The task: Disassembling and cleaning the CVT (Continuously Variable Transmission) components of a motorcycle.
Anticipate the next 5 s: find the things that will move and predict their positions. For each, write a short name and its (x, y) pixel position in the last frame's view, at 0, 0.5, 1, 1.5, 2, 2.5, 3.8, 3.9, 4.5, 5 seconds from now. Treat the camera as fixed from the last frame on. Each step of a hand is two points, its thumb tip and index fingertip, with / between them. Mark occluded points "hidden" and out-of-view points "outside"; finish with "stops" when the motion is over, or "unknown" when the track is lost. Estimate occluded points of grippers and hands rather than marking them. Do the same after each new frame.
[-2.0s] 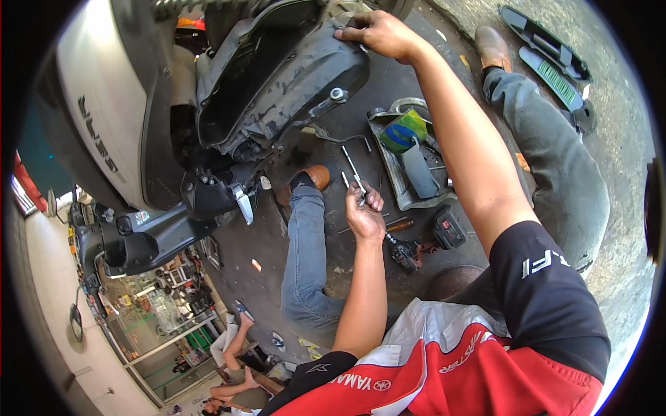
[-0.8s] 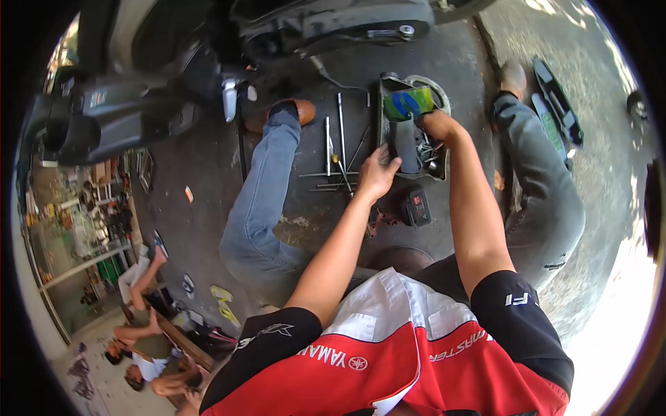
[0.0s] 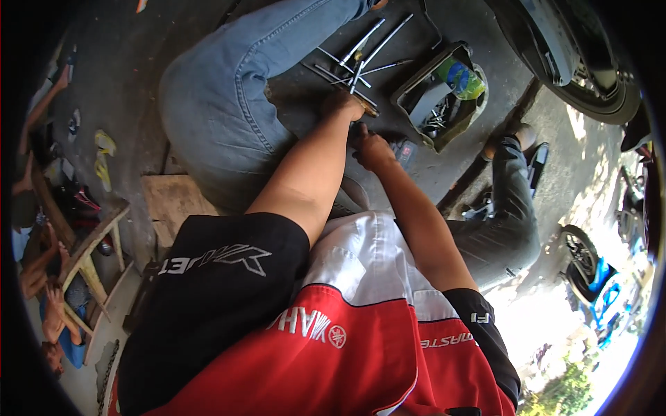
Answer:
cordless impact wrench: (380, 146) (425, 139) (454, 127) (481, 116) (504, 107) (484, 88) (478, 120) (476, 122) (392, 164) (388, 154)
socket extension bit: hidden (438, 74) (476, 67) (514, 62) (510, 61) (504, 49) (477, 58) (478, 56) (420, 82) hidden
left hand: (352, 108)/(344, 103) (436, 100)/(431, 105) (470, 92)/(472, 91) (477, 102)/(482, 104) (483, 115)/(485, 114) (477, 93)/(469, 94) (490, 27)/(493, 31) (489, 27)/(492, 32) (426, 90)/(420, 82) (446, 19)/(440, 18)
right hand: (355, 157)/(364, 127) (414, 151)/(424, 125) (456, 139)/(469, 117) (496, 123)/(507, 107) (497, 124)/(508, 103) (474, 105)/(486, 94) (462, 126)/(469, 109) (460, 131)/(466, 113) (370, 171)/(374, 147) (451, 91)/(444, 85)

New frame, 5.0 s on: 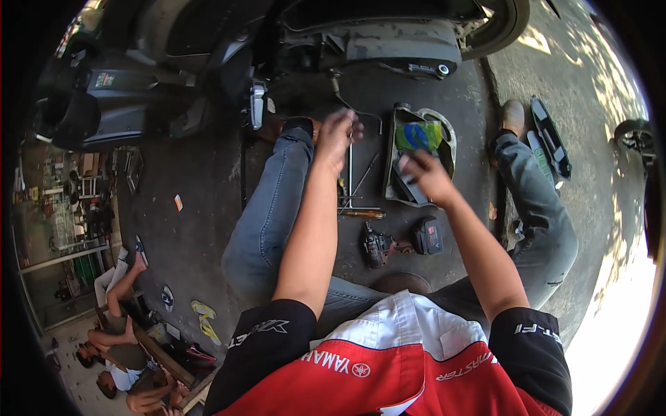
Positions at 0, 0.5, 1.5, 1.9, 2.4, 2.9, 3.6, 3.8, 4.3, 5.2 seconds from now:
grey CVT cover with kick-start lever: (375, 50) (372, 49) (387, 52) (387, 52) (387, 52) (387, 52) (370, 60) (365, 58) (359, 57) (383, 50)
left hand: (351, 113)/(352, 112) (316, 55)/(335, 62) (321, 97)/(313, 98) (318, 127)/(322, 126) (349, 135)/(357, 129) (348, 132)/(355, 126) (356, 103)/(361, 104) (391, 110)/(394, 112) (376, 117)/(376, 119) (378, 41)/(381, 46)
right hand: (402, 163)/(404, 155) (423, 56)/(416, 63) (453, 99)/(449, 100) (444, 60)/(443, 59) (441, 62)/(445, 55) (448, 59)/(450, 54) (415, 80)/(413, 63) (404, 84)/(406, 64) (428, 79)/(438, 71) (414, 138)/(413, 113)

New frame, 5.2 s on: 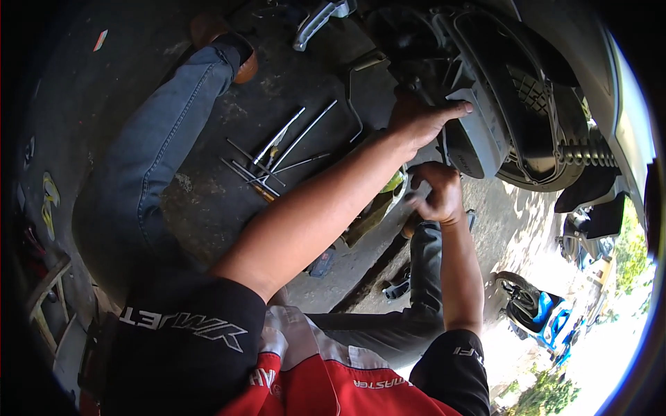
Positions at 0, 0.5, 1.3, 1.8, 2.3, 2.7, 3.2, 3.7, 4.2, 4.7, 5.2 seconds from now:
grey CVT cover with kick-start lever: (463, 120) (462, 116) (460, 121) (439, 108) (429, 91) (415, 83) (434, 101) (439, 103) (441, 99) (454, 104) (480, 124)
left hand: (471, 111)/(452, 102) (463, 112)/(437, 94) (459, 115)/(423, 93) (390, 49)/(397, 74) (388, 38)/(398, 64) (386, 42)/(397, 64) (384, 46)/(402, 73) (390, 48)/(408, 73) (378, 83)/(357, 79) (128, 99)/(145, 32) (152, 197)/(138, 176)
right hand: (401, 199)/(415, 174) (413, 205)/(430, 185) (406, 186)/(417, 178) (491, 158)/(479, 144) (493, 156)/(466, 130) (506, 170)/(522, 199) (470, 162)/(465, 184) (460, 167)/(439, 171) (448, 158)/(430, 164) (459, 156)/(451, 162) (473, 171)/(456, 180)

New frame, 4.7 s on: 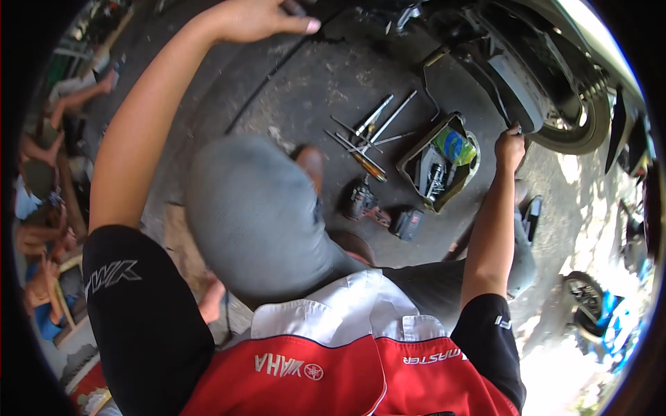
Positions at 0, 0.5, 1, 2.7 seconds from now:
grey CVT cover with kick-start lever: (505, 83) (527, 94) (530, 90) (512, 101)
left hand: (313, 29)/(309, 6) (255, 163)/(244, 144) (265, 164)/(240, 146) (360, 129)/(354, 124)
right hand: (516, 122)/(512, 133) (528, 132)/(518, 145) (533, 141)/(531, 153) (472, 149)/(464, 146)

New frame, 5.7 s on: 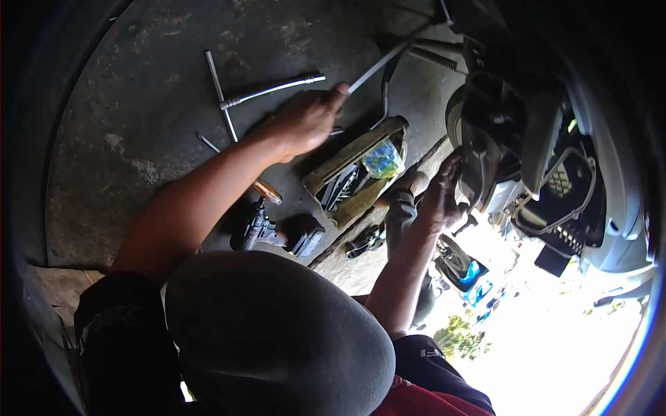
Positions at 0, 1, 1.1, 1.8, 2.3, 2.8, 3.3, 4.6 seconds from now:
grey CVT cover with kick-start lever: (484, 156) (482, 175) (478, 175) (398, 198) (241, 147) (235, 146) (256, 168) (434, 305)
long T-handle socket wrench: (364, 77) hidden hidden (294, 69) stops
left hand: (349, 89)/(326, 128) (488, 85)/(451, 53) (477, 87)/(445, 59) (324, 98)/(342, 101) (85, 186)/(98, 108) (99, 189)/(97, 115) (141, 230)/(118, 154) (192, 131)/(192, 99)
right hand: (468, 197)/(462, 157) (466, 211)/(441, 207) (465, 212)/(440, 208) (399, 247)/(385, 239) (284, 218)/(279, 181) (282, 195)/(273, 168) (296, 204)/(264, 189) (439, 317)/(437, 311)

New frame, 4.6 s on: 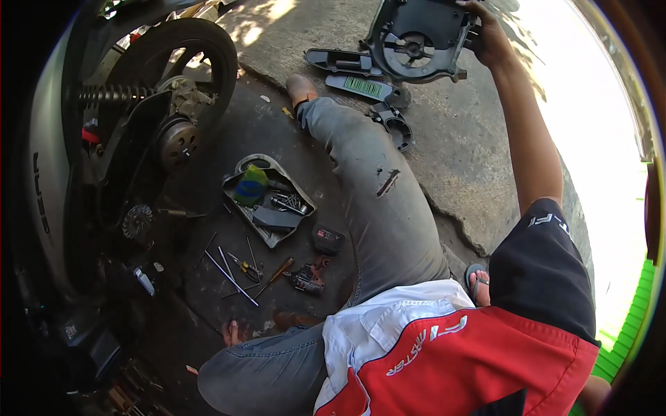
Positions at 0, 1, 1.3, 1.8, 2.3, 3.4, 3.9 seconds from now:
grey CVT cover with kick-start lever: (418, 36) (459, 133) (417, 140) hidden hidden hidden hidden
flat grey plastic piece: (275, 219) (275, 219) (275, 219) (275, 219) (275, 219) (276, 210) (255, 225)
left hand: (231, 317)/(228, 311) (235, 328)/(229, 327) (195, 337)/(185, 333) (234, 272)/(228, 274) (259, 232)/(256, 238) (285, 225)/(274, 223) (219, 228)/(218, 220)
right hand: (459, 10)/(452, 13) (458, 113)/(464, 108) (349, 62)/(338, 50) (278, 243)/(260, 229) (320, 271)/(310, 266) (324, 273)/(303, 268) (317, 267)/(306, 258)

